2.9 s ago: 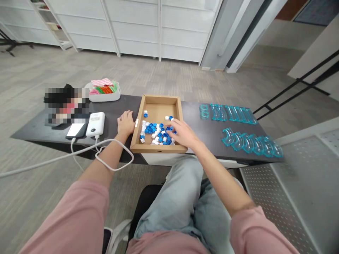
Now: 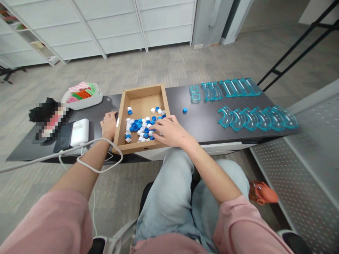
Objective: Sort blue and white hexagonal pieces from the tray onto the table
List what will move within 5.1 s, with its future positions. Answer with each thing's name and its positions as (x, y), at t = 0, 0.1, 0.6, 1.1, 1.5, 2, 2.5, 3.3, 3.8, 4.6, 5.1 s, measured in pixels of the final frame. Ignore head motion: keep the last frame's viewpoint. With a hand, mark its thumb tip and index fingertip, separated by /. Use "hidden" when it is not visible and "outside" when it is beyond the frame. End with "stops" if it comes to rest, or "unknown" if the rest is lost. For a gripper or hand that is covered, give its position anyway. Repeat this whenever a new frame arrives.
blue hexagonal piece: hidden hidden (193, 108) (186, 110) (183, 109) stops
right hand: (150, 134)/(147, 134) (154, 129)/(147, 125) (193, 112)/(190, 105) (188, 114)/(186, 104) (186, 115)/(183, 111) (184, 117)/(179, 113) (182, 118)/(177, 114) stops

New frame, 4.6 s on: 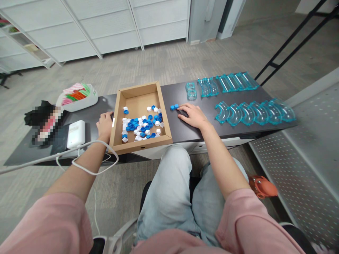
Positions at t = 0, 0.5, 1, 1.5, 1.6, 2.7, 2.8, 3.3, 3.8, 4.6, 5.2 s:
right hand: (178, 116)/(175, 110) (178, 116)/(175, 111) (178, 115)/(175, 111) (178, 116)/(175, 111) (178, 116)/(175, 111) (178, 116)/(176, 111) (178, 116)/(176, 111) (178, 116)/(175, 111) (178, 116)/(176, 111) (178, 115)/(175, 111) (183, 104)/(181, 103)

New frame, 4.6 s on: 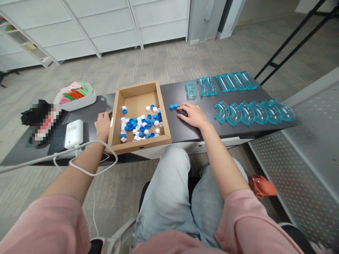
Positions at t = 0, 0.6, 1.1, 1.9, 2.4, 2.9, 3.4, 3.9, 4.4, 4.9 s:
white hexagonal piece: hidden hidden hidden hidden hidden (160, 129) (187, 115) (184, 121) stops
right hand: (178, 115)/(175, 110) (183, 104)/(181, 103) (146, 133)/(146, 134) (182, 126)/(179, 119) (173, 120)/(172, 119) (160, 130)/(158, 132) (185, 116)/(191, 114) (181, 125)/(187, 121) (155, 126)/(155, 127) (139, 134)/(138, 136)

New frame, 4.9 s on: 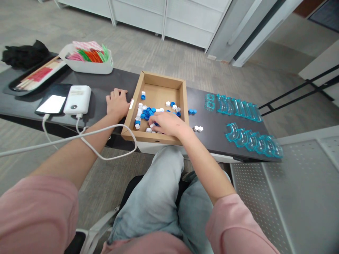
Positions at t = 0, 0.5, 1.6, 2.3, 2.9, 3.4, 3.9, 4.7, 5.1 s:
white hexagonal piece: (152, 126) (207, 118) hidden (205, 129) stops
blue hexagonal piece: hidden hidden hidden (152, 125) (208, 105) (200, 111) (198, 113) stops
left hand: (136, 100)/(128, 90) (134, 98)/(125, 91) (127, 96)/(124, 91) (130, 97)/(125, 92) (130, 98)/(124, 92) (127, 97)/(123, 91) stops
right hand: (153, 126)/(150, 127) (204, 120)/(206, 117) (189, 127)/(185, 124) (153, 129)/(150, 129) (207, 108)/(203, 104) (198, 113)/(196, 107) (196, 114)/(200, 113) (195, 113)/(199, 108) (194, 114)/(195, 110)

